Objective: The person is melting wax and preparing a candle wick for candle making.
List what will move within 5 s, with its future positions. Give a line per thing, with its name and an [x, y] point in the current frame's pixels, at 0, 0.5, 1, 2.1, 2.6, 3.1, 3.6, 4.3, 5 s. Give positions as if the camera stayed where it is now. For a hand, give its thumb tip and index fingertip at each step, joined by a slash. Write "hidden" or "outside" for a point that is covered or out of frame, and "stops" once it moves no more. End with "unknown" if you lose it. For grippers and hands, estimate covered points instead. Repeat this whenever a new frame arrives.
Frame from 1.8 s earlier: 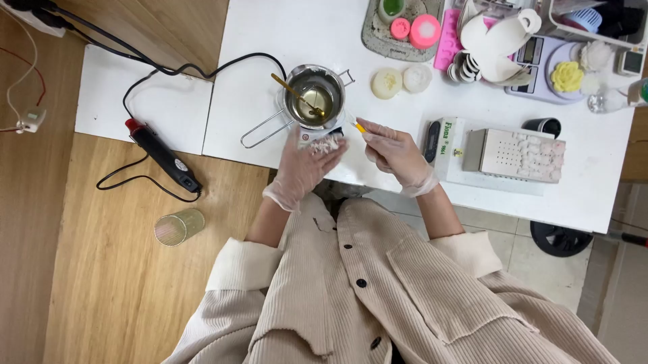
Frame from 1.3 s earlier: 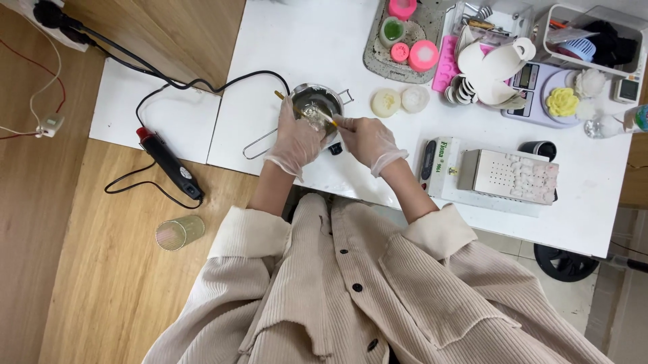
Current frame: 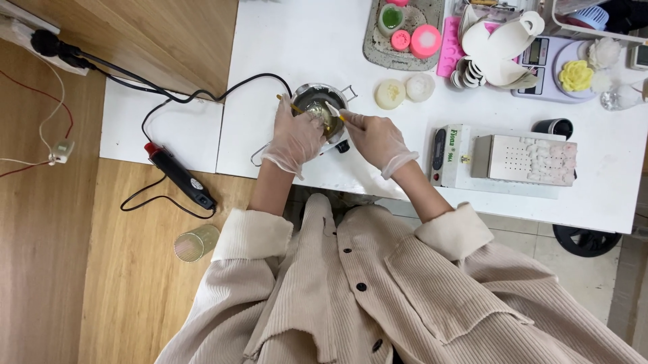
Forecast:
yellow-handled scraper knife: [342, 118] [338, 124] [329, 121] [334, 125] [328, 128] [323, 133] [324, 131] [331, 127] [328, 150]
left hand: [283, 94]/[330, 104] [297, 96]/[331, 107] [296, 97]/[316, 110] [267, 115]/[307, 100] [313, 139]/[314, 110] [319, 136]/[301, 95] [342, 130]/[332, 122] [316, 111]/[300, 94] [282, 135]/[268, 142]
right hand: [346, 124]/[344, 114] [343, 129]/[340, 123] [337, 130]/[329, 120] [341, 132]/[336, 123] [335, 134]/[328, 125] [330, 138]/[324, 131] [332, 138]/[324, 127] [340, 135]/[331, 122] [333, 153]/[331, 172]

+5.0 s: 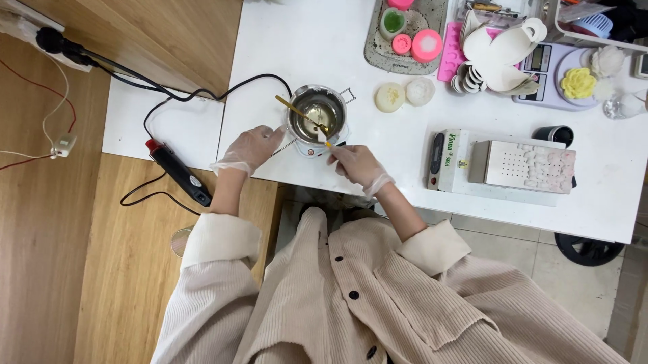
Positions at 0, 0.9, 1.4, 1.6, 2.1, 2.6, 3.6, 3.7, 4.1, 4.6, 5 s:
yellow-handled scraper knife: [328, 145] [341, 160] [336, 141] [342, 144] [349, 155] [351, 130] [312, 133] [326, 125] [322, 118] [319, 124] [324, 114]
steel melting pot with wire handle: [316, 114] [320, 114] [313, 111] [311, 112] [308, 112] [303, 105] stops
left hand: [283, 129]/[269, 137] [296, 142]/[299, 149] [294, 145]/[302, 155] [293, 144]/[302, 156] [292, 143]/[301, 158] [234, 122]/[244, 127] [270, 130]/[297, 99] [290, 129]/[294, 85] [234, 96]/[286, 94] [270, 130]/[290, 97] [267, 109]/[290, 86]
right hand: [333, 147]/[331, 166] [346, 165]/[345, 181] [340, 153]/[345, 152] [352, 163]/[350, 140] [352, 169]/[356, 152] [352, 141]/[355, 131] [322, 135]/[320, 146] [330, 129]/[330, 139] [325, 123]/[327, 129] [324, 127]/[328, 130] [326, 120]/[329, 122]

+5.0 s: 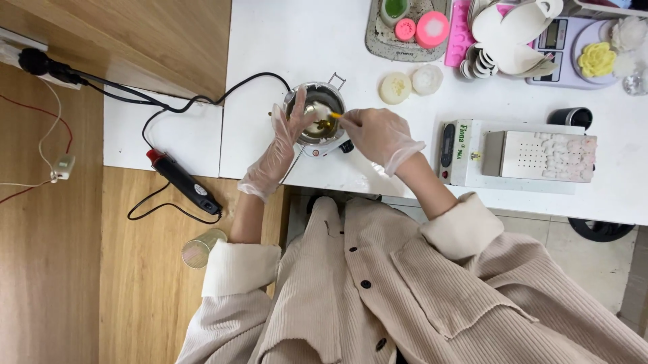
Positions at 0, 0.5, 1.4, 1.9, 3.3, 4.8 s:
yellow-handled scraper knife: [336, 116] [346, 108] [343, 121] [318, 130] [391, 194] [332, 195]
left hand: [275, 114]/[298, 88] [239, 115]/[297, 97] [248, 122]/[297, 100] [254, 111]/[312, 103] [329, 179]/[342, 193] [311, 167]/[338, 182]
right hand: [339, 124]/[341, 124] [348, 118]/[353, 118] [340, 136]/[347, 133] [332, 135]/[338, 131] [393, 199]/[397, 200] [338, 199]/[341, 195]

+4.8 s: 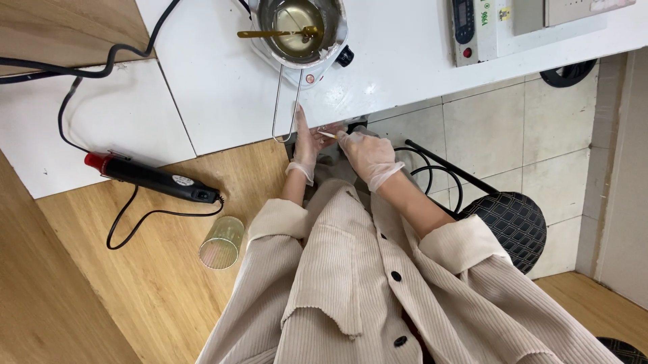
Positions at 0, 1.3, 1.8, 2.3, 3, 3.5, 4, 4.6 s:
yellow-handled scraper knife: [335, 136] [393, 151] [390, 80] [339, 30] [343, 3] outside [358, 40] [361, 37]
left hand: [295, 110]/[329, 118] [306, 119]/[324, 125] [305, 98]/[334, 76] [241, 57]/[276, 34] [255, 20]/[302, 13] [285, 11]/[267, 11] [347, 51]/[328, 10] [347, 45]/[296, 11]
right hand: [344, 138]/[345, 133] [399, 160]/[400, 149] [398, 92]/[394, 72] [349, 37]/[345, 31] [353, 14]/[345, 11] [361, 4]/[352, 0] [380, 32]/[361, 26] [387, 38]/[369, 31]

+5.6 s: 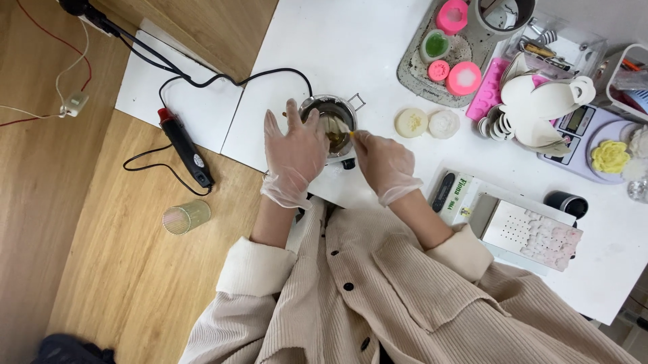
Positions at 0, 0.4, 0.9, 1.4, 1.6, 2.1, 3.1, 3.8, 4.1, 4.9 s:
yellow-handled scraper knife: [351, 134] [343, 131] [344, 127] [328, 140] [355, 122] [326, 196] [308, 196] [293, 209] [321, 182] [358, 139]
left hand: [323, 146]/[323, 120] [311, 131]/[321, 108] [286, 140]/[316, 113] [252, 125]/[298, 103] [189, 126]/[252, 102] [242, 215]/[262, 218] [277, 176]/[307, 198] [259, 181]/[301, 195] [256, 180]/[304, 207] [296, 184]/[270, 155]
right hand: [349, 143]/[355, 143] [343, 137]/[348, 137] [344, 132]/[346, 133] [335, 139]/[340, 135] [353, 131]/[359, 128] [328, 203]/[330, 197] [316, 203]/[317, 191] [297, 217]/[294, 206] [323, 193]/[321, 181] [359, 149]/[357, 138]

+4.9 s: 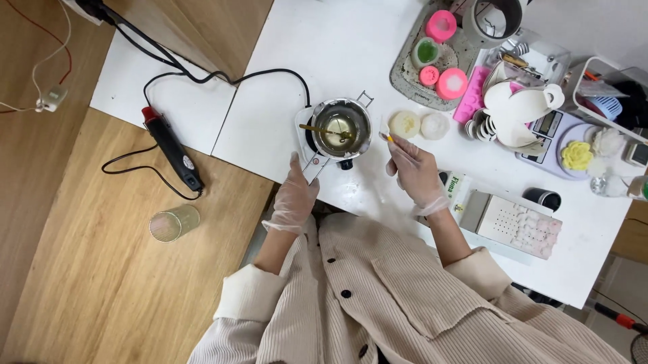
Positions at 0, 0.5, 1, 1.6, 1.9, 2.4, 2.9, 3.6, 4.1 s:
yellow-handled scraper knife: [390, 140] [383, 140] [372, 134] [345, 163] [340, 169] [330, 168] [332, 192] [414, 215] [408, 218]
steel melting pot with wire handle: [340, 128] [330, 129] [340, 127] [333, 134] [332, 133] [326, 132] [319, 131] [327, 126] [327, 126]
left hand: [315, 184]/[289, 155] [315, 186]/[290, 161] [292, 118]/[325, 123] [304, 174]/[299, 176] [308, 178]/[327, 190] [306, 177]/[326, 191] [300, 176]/[319, 188] [312, 177]/[320, 180] [232, 168]/[256, 156]
right hand: [393, 149]/[386, 139] [385, 146]/[379, 137] [378, 142]/[371, 131] [349, 171]/[351, 167] [342, 176]/[347, 177] [334, 175]/[328, 182] [338, 195]/[331, 207] [415, 219]/[403, 218] [413, 215]/[396, 207]

